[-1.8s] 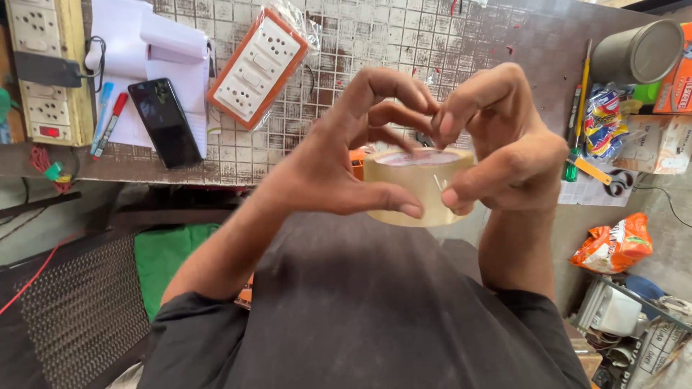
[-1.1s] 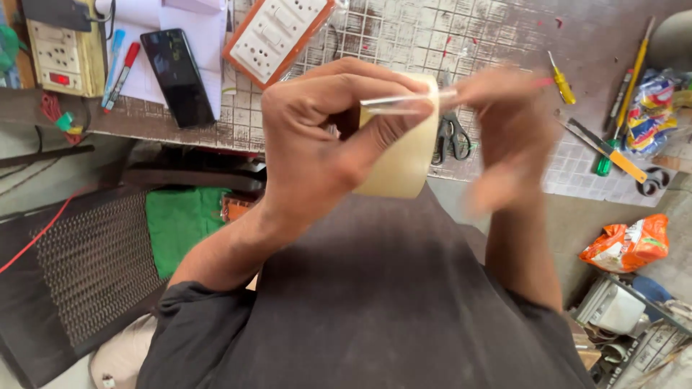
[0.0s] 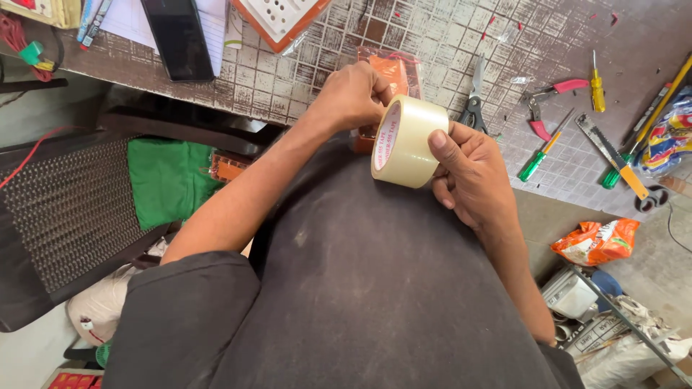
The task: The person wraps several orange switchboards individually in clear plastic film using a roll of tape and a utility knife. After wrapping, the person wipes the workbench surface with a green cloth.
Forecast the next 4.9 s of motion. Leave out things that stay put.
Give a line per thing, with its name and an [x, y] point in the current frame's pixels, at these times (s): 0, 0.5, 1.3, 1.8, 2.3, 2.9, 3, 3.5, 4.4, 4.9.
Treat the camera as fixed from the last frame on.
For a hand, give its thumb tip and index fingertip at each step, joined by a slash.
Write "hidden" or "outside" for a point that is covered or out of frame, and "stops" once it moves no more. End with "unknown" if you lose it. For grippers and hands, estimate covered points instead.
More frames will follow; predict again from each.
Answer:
roll of clear tape: [410, 142] [411, 139] [438, 96] [442, 66] [442, 26] [409, 65] [408, 75] [402, 109] [422, 100] [425, 105]
orange switchboard in clear plastic: [386, 95] [396, 84] [352, 75] [354, 66] [361, 82] [366, 95] [373, 92] [396, 77] [425, 68] [430, 79]
left hand: [394, 118]/[384, 109] [400, 88]/[389, 78] [392, 114]/[394, 87] [400, 88]/[393, 65] [393, 65]/[392, 50] [392, 35]/[388, 32] [394, 34]/[390, 32] [422, 52]/[404, 29] [414, 93]/[424, 56] [425, 84]/[423, 66]
right hand: [439, 130]/[416, 132] [444, 128]/[419, 140] [470, 103]/[459, 85] [482, 47]/[461, 43] outside/[479, 7] [436, 50]/[422, 47] [431, 65]/[419, 60] [419, 101]/[404, 100] [423, 63]/[435, 36] [422, 65]/[437, 41]

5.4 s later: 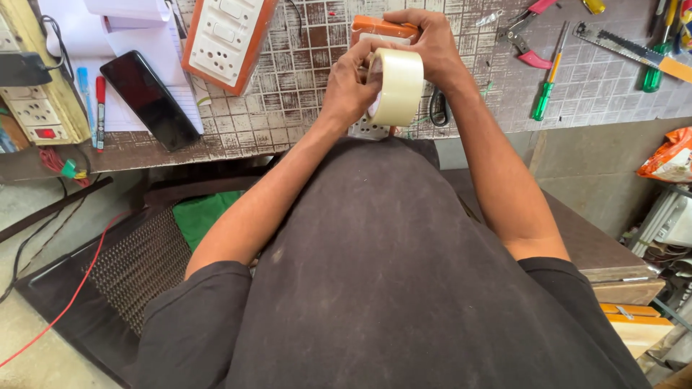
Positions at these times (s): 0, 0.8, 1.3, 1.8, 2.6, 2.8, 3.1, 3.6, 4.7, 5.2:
roll of clear tape: [396, 88] [389, 106] [389, 114] [386, 121] [383, 119] [378, 120] [356, 79] [426, 81] [542, 44] [542, 44]
orange switchboard in clear plastic: [382, 71] [392, 65] [399, 70] [410, 59] [410, 59] [410, 59] [410, 59] [410, 59] [348, 29] [373, 42]
black-handled scissors: [438, 103] [438, 103] [438, 103] [454, 86] [434, 102] [432, 111] [481, 71] [469, 48] stops
left hand: [390, 67]/[387, 52] [385, 99]/[392, 72] [380, 103]/[390, 80] [377, 107]/[391, 87] [375, 107]/[387, 90] [375, 105]/[383, 92] [375, 70]/[375, 52] [406, 66]/[411, 40] [452, 342]/[531, 373] [419, 234]/[511, 252]
right hand: [377, 47]/[387, 16] [382, 54]/[409, 9] [391, 63]/[438, 20] [434, 120]/[460, 92] [439, 121]/[421, 104] [435, 125]/[418, 110] [467, 93]/[475, 64] [451, 86]/[439, 78] [345, 36]/outside unknown

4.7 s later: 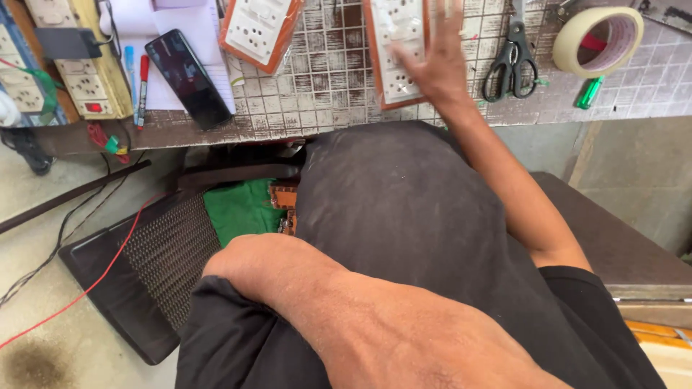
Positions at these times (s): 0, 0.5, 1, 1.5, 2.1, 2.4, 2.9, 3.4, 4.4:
orange switchboard in clear plastic: [400, 45] [426, 57] [402, 46] [396, 98] [387, 107] [392, 109] [391, 112] [392, 112] [395, 125]
small yellow screwdriver: hidden hidden hidden [451, 120] [434, 127] [428, 121] [417, 120] [430, 127] [435, 147]
left hand: [492, 357]/outside [460, 245]/[561, 268] [402, 105]/[454, 62] [389, 130]/[383, 43] [384, 100]/[401, 87] [400, 119]/[422, 83] [395, 125]/[427, 77] [395, 117]/[431, 74] [407, 132]/[431, 107]

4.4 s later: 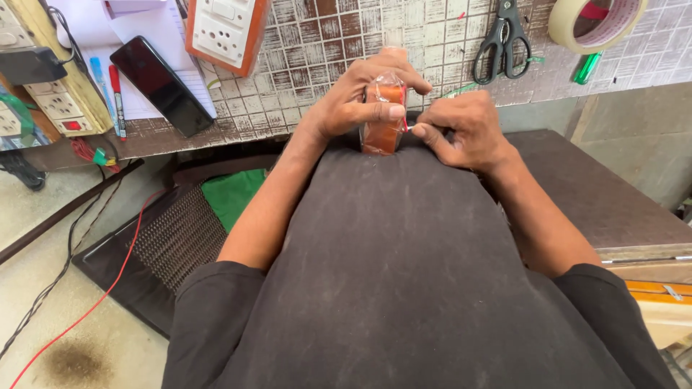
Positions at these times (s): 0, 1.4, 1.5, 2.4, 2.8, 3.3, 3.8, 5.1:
orange switchboard in clear plastic: [383, 117] [383, 87] [412, 57] [375, 23] [339, 38] [321, 66] stops
orange switchboard in clear plastic: [226, 28] [226, 28] [226, 28] [213, 41] [219, 114] [303, 117] [359, 167] [422, 134]
small yellow screwdriver: [430, 130] hidden hidden [462, 97] [436, 98] [397, 106] hidden [499, 120]
left hand: [399, 119]/[423, 87] [352, 42]/[365, 8] [301, 20]/outside [238, 76]/[260, 52] [231, 144]/[264, 91] [366, 142]/[273, 128] [392, 147]/[358, 123] [447, 125]/[430, 109]
right hand: [412, 125]/[424, 128] [412, 121]/[434, 131] [439, 101]/[447, 115] [434, 51]/[445, 54] [388, 65]/[402, 63] [376, 130]/[364, 55] [408, 156]/[384, 120] [477, 125]/[479, 119]

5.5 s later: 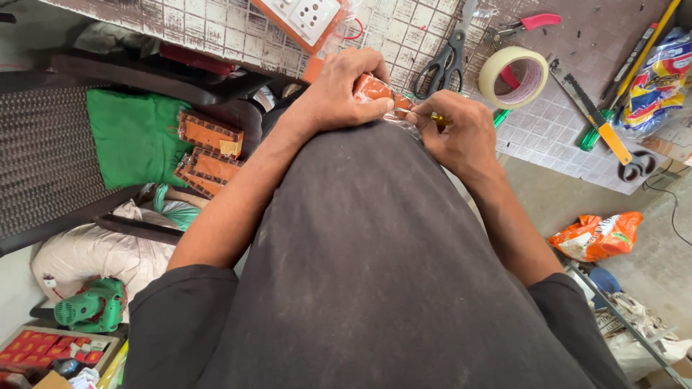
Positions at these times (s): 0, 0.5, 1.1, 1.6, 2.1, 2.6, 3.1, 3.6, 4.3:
orange switchboard in clear plastic: [301, 13] [301, 13] [301, 13] [301, 13] [301, 13] outside [270, 176] [254, 185] [245, 190]
orange switchboard in clear plastic: [373, 94] [372, 96] [365, 94] [359, 91] [307, 30] [227, 29] [266, 173] [261, 217] [241, 175]
small yellow screwdriver: [430, 116] [428, 109] hidden hidden [398, 41] hidden hidden hidden [403, 198]
left hand: [387, 105]/[377, 87] [390, 113]/[380, 91] [388, 113]/[381, 92] [389, 107]/[378, 85] [321, 72]/[296, 6] [252, 34]/outside [283, 163]/[280, 90] [255, 203]/[256, 195] [248, 176]/[226, 196]
right hand: [413, 115]/[421, 114] [407, 120]/[424, 113] [412, 114]/[437, 112] [401, 112]/[411, 88] outside [302, 44]/outside [344, 130]/[267, 90] [392, 203]/[389, 172] [392, 198]/[393, 185]

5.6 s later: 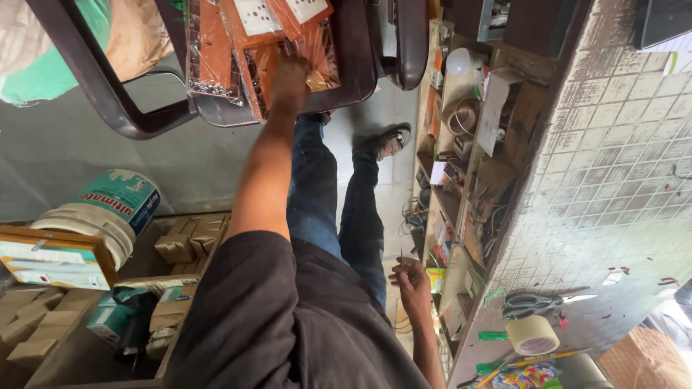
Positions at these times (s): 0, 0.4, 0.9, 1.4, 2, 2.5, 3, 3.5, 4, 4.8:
orange switchboard in clear plastic: [316, 56] [348, 158] [412, 318] outside hidden hidden hidden hidden outside outside
small yellow screwdriver: [402, 270] hidden hidden hidden hidden hidden hidden outside outside outside
strip of brown packing tape: [317, 80] [340, 191] [402, 298] outside hidden hidden hidden hidden hidden outside
left hand: [302, 75]/[309, 64] [325, 173]/[332, 168] [381, 234]/[375, 229] unknown
right hand: [400, 270]/[399, 260] [383, 236]/[400, 210] [381, 281]/[404, 250] outside unknown

